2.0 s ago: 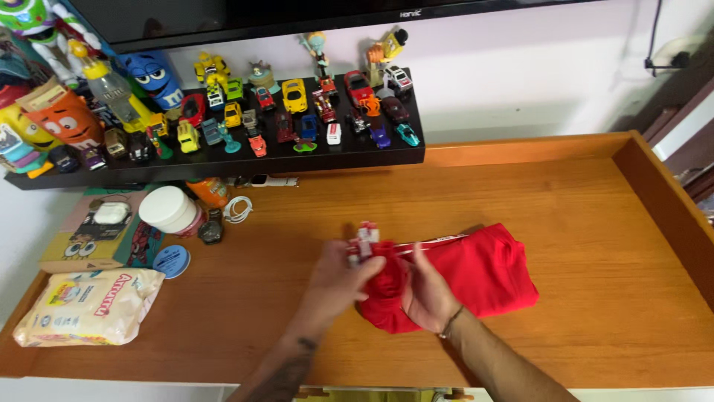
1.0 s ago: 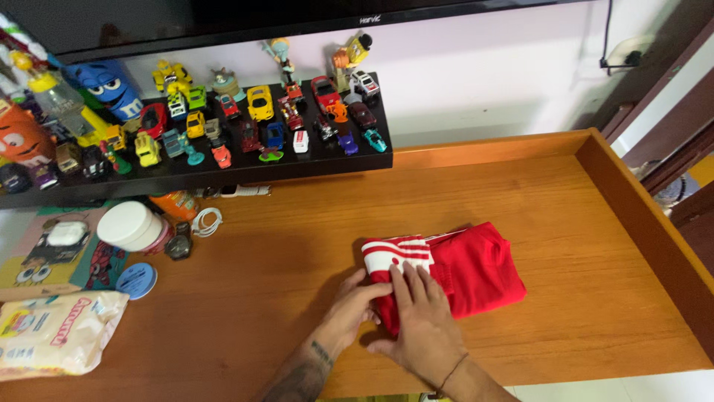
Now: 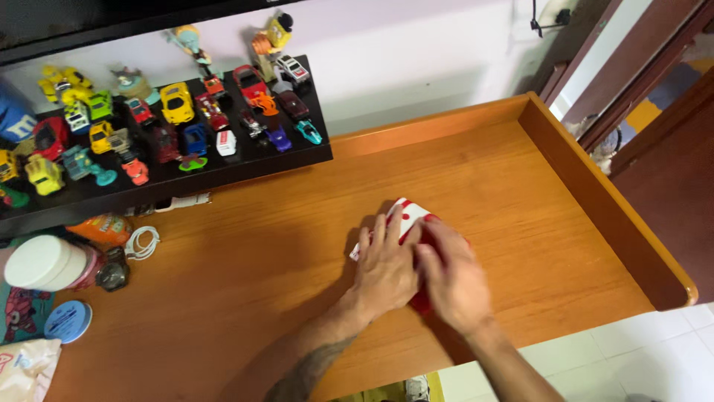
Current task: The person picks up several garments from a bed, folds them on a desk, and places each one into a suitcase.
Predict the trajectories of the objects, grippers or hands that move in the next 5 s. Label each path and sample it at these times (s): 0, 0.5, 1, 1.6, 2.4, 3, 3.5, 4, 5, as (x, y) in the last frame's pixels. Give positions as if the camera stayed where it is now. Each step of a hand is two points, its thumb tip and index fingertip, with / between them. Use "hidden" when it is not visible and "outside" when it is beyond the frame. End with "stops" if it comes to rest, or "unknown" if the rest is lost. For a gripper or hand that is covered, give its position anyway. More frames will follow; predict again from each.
red shorts with white waistband: (411, 251) (404, 257) (406, 248) (453, 298) outside outside outside outside outside
left hand: (425, 258)/(418, 223) (395, 225)/(383, 232) (388, 232)/(392, 234) (428, 274)/(433, 268) outside outside outside outside outside
right hand: (422, 250)/(432, 227) (432, 218)/(444, 203) (430, 239)/(441, 234) (497, 291)/(477, 281) outside outside outside outside outside

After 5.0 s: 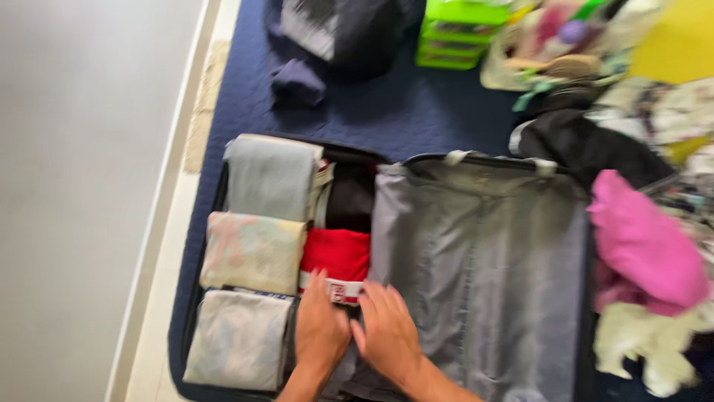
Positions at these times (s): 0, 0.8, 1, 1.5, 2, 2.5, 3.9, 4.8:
black shorts with white stripes: (586, 145) (586, 145) (586, 145) (665, 233) outside outside hidden hidden
pink garment: (645, 246) (644, 240) (599, 237) (670, 281) stops
left hand: (336, 306)/(320, 272) outside/(699, 340) outside/(630, 321) (682, 327)/(659, 309) outside outside unknown
right hand: (357, 318)/(369, 292) (705, 310)/(711, 274) (646, 232)/(645, 213) outside outside unknown

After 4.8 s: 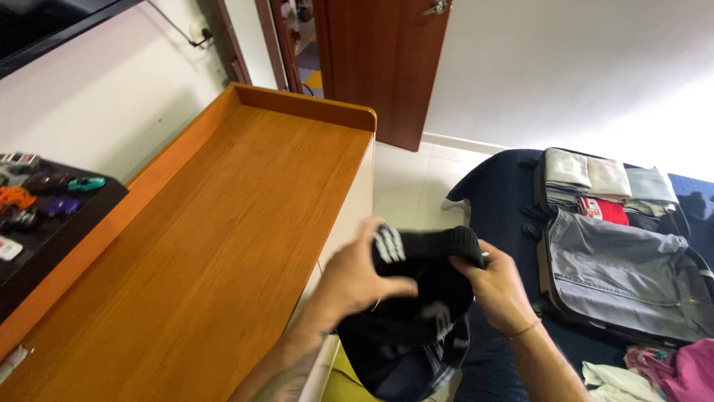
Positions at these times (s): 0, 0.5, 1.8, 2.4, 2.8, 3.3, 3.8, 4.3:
black shorts with white stripes: (413, 307) (418, 284) (410, 300) (380, 294) (431, 285) (421, 303) (391, 315) (404, 313)
left hand: (387, 265)/(384, 260) (425, 286)/(418, 238) (405, 309)/(419, 280) (393, 279)/(390, 268) (355, 257)/(348, 256) (365, 279)/(373, 268) (400, 297)/(402, 266) (400, 301)/(392, 267)
right hand: (451, 262)/(449, 248) (452, 268)/(439, 257) (433, 252)/(418, 254) (418, 309)/(422, 260) (487, 241)/(473, 243) (469, 260)/(452, 253) (424, 297)/(410, 282) (432, 290)/(422, 283)

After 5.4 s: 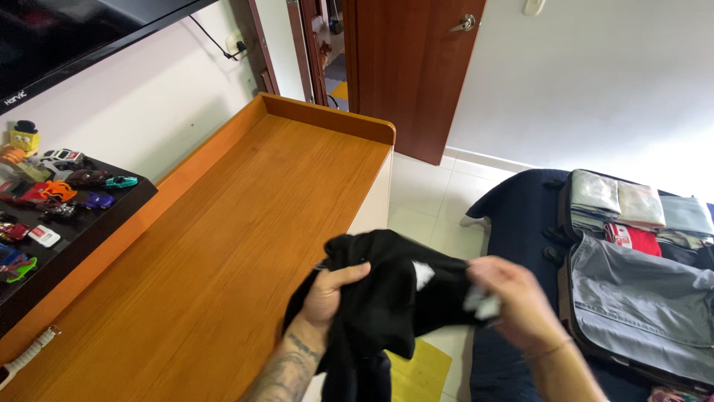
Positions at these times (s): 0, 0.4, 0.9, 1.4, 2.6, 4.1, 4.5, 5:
black shorts with white stripes: (379, 301) (375, 296) (449, 287) (404, 304) (374, 249) (359, 282) (346, 270) (373, 246)
left hand: (365, 266)/(386, 254) (381, 262)/(393, 246) (366, 255)/(371, 253) (403, 283)/(400, 276) (318, 290)/(316, 292) (289, 315)/(255, 340) (288, 304)/(239, 311) (297, 320)/(286, 304)
right hand: (470, 270)/(462, 278) (444, 284)/(412, 319) (524, 246)/(550, 225) (432, 279)/(428, 254) (419, 215)/(396, 196) (390, 189)/(375, 181) (386, 169)/(381, 168) (377, 171)/(374, 161)

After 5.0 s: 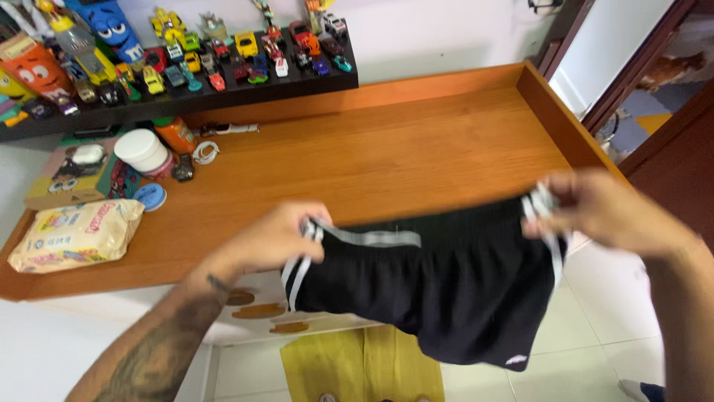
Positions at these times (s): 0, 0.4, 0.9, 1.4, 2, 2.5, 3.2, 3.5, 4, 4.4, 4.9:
black shorts with white stripes: (430, 279) (400, 221) (408, 220) (351, 184) (359, 196) (362, 198) (371, 190) (369, 181) (369, 181) (362, 191) (359, 195)
left hand: (320, 256)/(327, 240) (332, 192)/(336, 173) (366, 180)/(372, 165) (308, 154)/(302, 142) (312, 143)/(303, 129) (293, 152)/(276, 144) (293, 131)/(280, 125) (367, 166)/(342, 142) (348, 198)/(321, 174) (286, 222)/(276, 209) (260, 225)/(250, 215)
right hand: (520, 227)/(534, 216) (438, 190)/(454, 168) (476, 179)/(489, 179) (339, 152)/(357, 134) (426, 142)/(449, 132) (420, 132)/(419, 133) (434, 111)/(440, 106) (390, 162)/(401, 134) (448, 136)/(460, 126) (438, 208)/(449, 190) (429, 271)/(437, 276)

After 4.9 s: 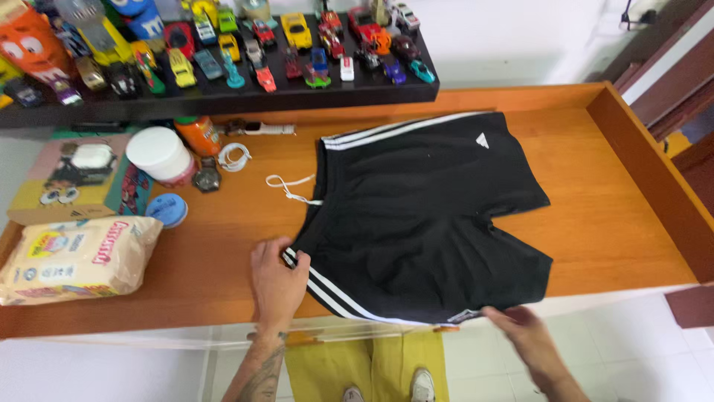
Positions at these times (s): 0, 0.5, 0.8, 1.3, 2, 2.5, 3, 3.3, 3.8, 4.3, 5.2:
black shorts with white stripes: (413, 221) (421, 240) (421, 240) (416, 209) (426, 185) (425, 176) (433, 157) (426, 165) (439, 232) (442, 243) (433, 243)
left hand: (300, 254)/(288, 241) (327, 301)/(318, 275) (301, 270)/(310, 254) (316, 223)/(312, 219) (330, 143)/(316, 143) (324, 179)/(323, 180) (404, 166)/(386, 152) (422, 191)/(382, 144) (415, 291)/(397, 230) (373, 273)/(340, 239) (411, 257)/(385, 194)
right hand: (490, 315)/(493, 317) (520, 321)/(503, 326) (529, 338)/(546, 311) (539, 277)/(549, 251) (504, 108)/(499, 124) (494, 155)/(512, 139) (455, 140)/(455, 130) (437, 165)/(455, 129) (492, 266)/(508, 238) (509, 326)/(504, 310) (440, 233)/(463, 198)

